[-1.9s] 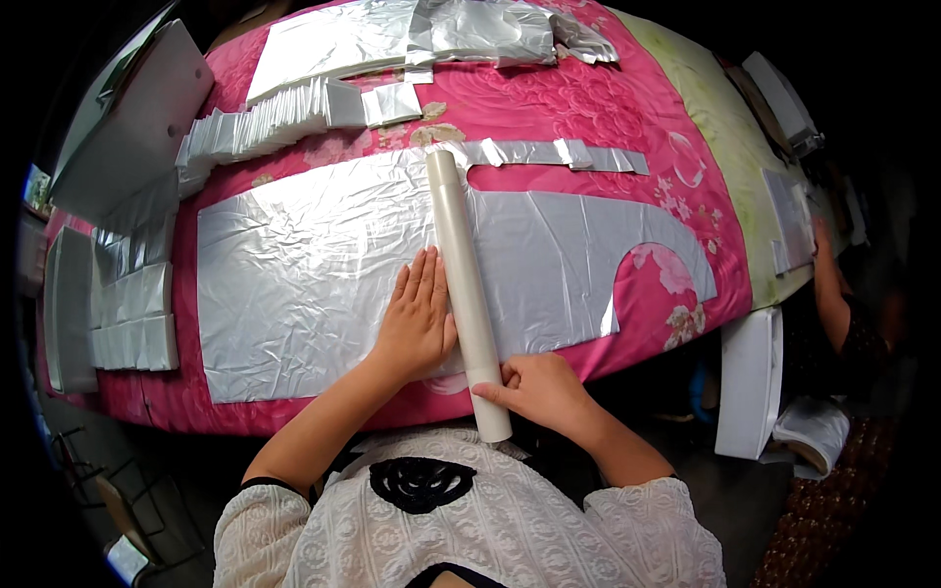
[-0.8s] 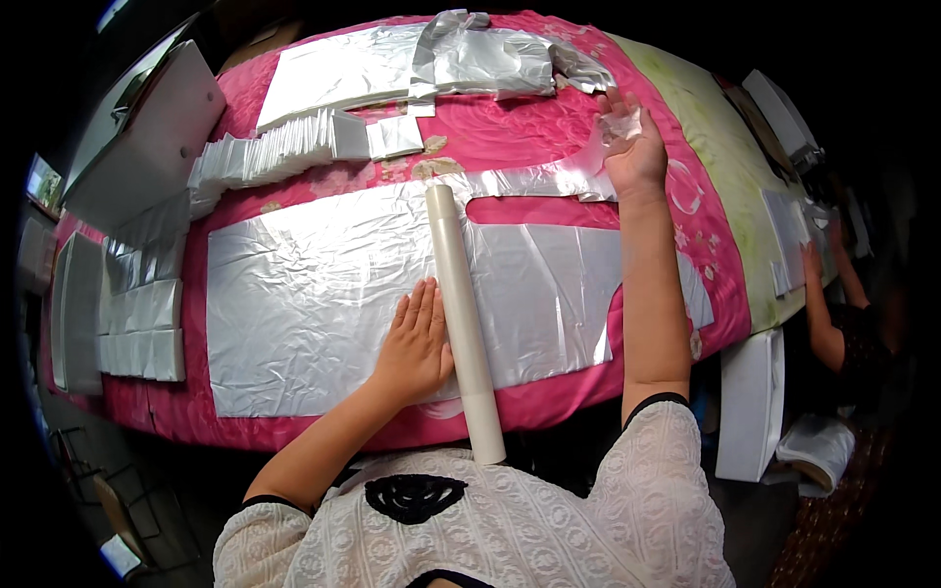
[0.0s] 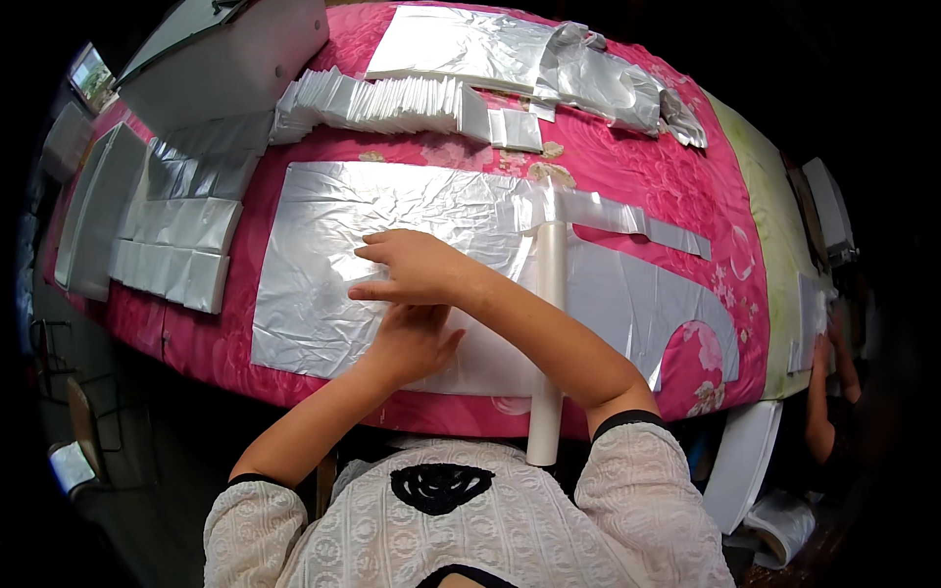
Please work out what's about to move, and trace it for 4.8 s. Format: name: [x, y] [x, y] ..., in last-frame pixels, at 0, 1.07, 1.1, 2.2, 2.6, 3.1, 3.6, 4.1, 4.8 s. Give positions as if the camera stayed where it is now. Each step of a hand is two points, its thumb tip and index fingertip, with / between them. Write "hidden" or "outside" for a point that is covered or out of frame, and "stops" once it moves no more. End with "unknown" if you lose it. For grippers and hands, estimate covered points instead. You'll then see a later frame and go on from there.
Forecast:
white plastic tube: [551, 301] [551, 301] [551, 301] [274, 303] [356, 298] [413, 351] [404, 371] [380, 451] [472, 322]
thin white plastic apron: [419, 279] [431, 276] [432, 277] [280, 272] [362, 253] [432, 323] [421, 348] [550, 266] [477, 286]
left hand: [455, 335]/[452, 279] [375, 301]/[345, 249] [370, 301]/[341, 250] [301, 407]/[271, 370] [325, 389]/[372, 382] [380, 443]/[386, 424] [376, 458]/[386, 435] [320, 505]/[336, 483] [450, 412]/[472, 364]
right hand: [361, 286]/[365, 247] [593, 335]/[606, 287] [582, 346]/[590, 296] [262, 298]/[272, 238] [330, 259]/[346, 240] [493, 201]/[496, 195] [477, 250]/[482, 261] [615, 192]/[612, 198] [496, 210]/[495, 214]

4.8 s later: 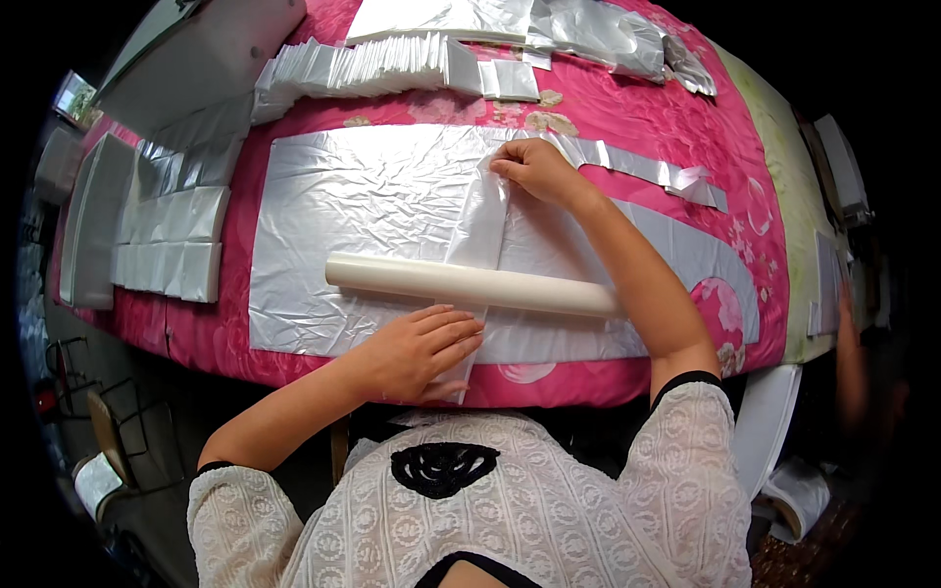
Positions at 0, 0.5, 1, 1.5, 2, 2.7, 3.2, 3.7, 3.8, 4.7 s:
white plastic tube: [473, 287] [477, 290] [489, 153] [486, 164] stops
thin white plastic apron: [478, 247] [475, 256] [471, 268] [471, 276] [469, 294] [476, 247] [474, 248] [476, 298] [475, 300] [477, 265]
left hand: [456, 384]/[476, 332] [478, 423]/[492, 360] [468, 401]/[495, 362] [436, 405]/[463, 385] [440, 337]/[465, 301] [482, 333]/[471, 269] [456, 311]/[461, 285] [460, 361]/[472, 332] [450, 358]/[468, 321] [463, 281]/[455, 228]
right hand: [494, 166]/[494, 171] [484, 307]/[470, 266] [496, 168]/[479, 134] [503, 350]/[464, 332] [494, 320]/[482, 305] [491, 274]/[498, 272] [501, 275]/[479, 246] [497, 322]/[483, 313] [493, 329]/[480, 317] [490, 264]/[501, 285]

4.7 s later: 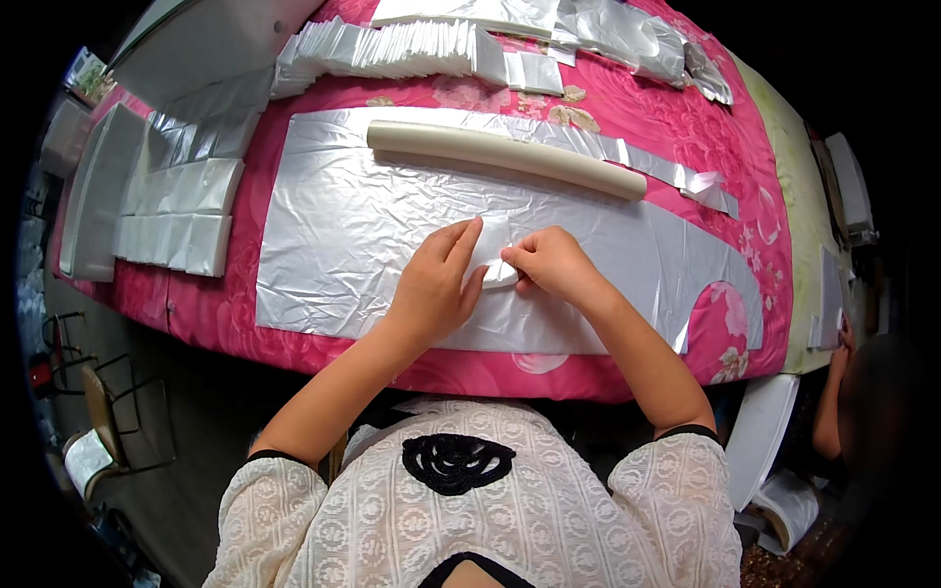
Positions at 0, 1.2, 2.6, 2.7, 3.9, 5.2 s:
white plastic tube: [509, 153] [509, 153] [512, 179] [527, 204] [586, 283] [577, 286]
thin white plastic apron: [438, 213] [438, 213] [438, 213] [438, 213] [553, 249] [497, 236]
left hand: [479, 268]/[475, 213] [370, 399]/[380, 397] [407, 361]/[416, 334] [444, 343]/[452, 302] [589, 330]/[597, 264] [459, 255]/[483, 213]
right hand: [506, 253]/[515, 274] [348, 381]/[345, 334] [583, 238]/[593, 201] [575, 283]/[588, 250] [686, 288]/[693, 287] [550, 408]/[567, 401]

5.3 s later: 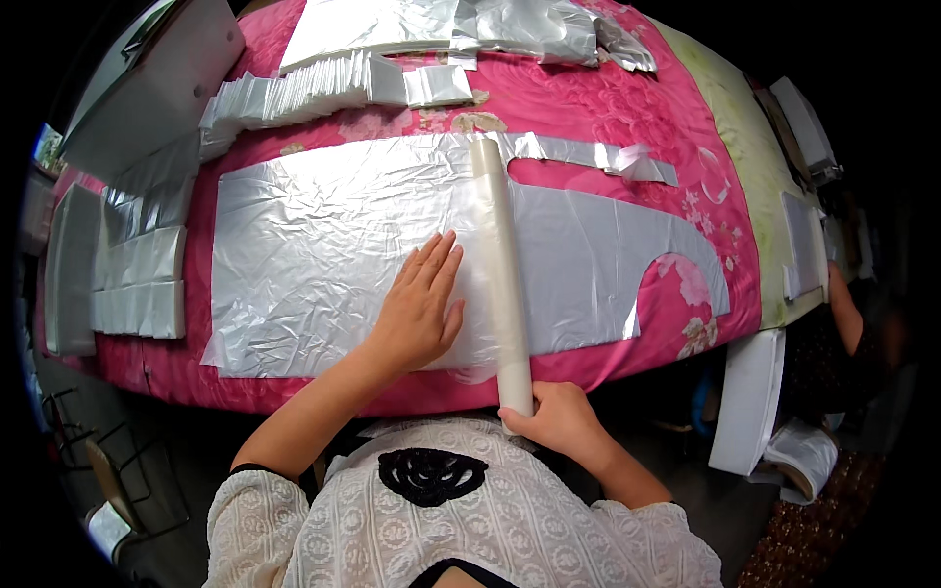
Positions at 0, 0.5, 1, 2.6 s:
thin white plastic apron: [412, 253] [421, 250] [423, 252] [354, 252]
left hand: [449, 302]/[457, 249] [483, 319]/[476, 259] [482, 320]/[473, 261] [359, 300]/[325, 247]
right hand: [502, 415]/[523, 405] [500, 217]/[504, 237] [683, 131]/[661, 121] [334, 277]/[326, 187]

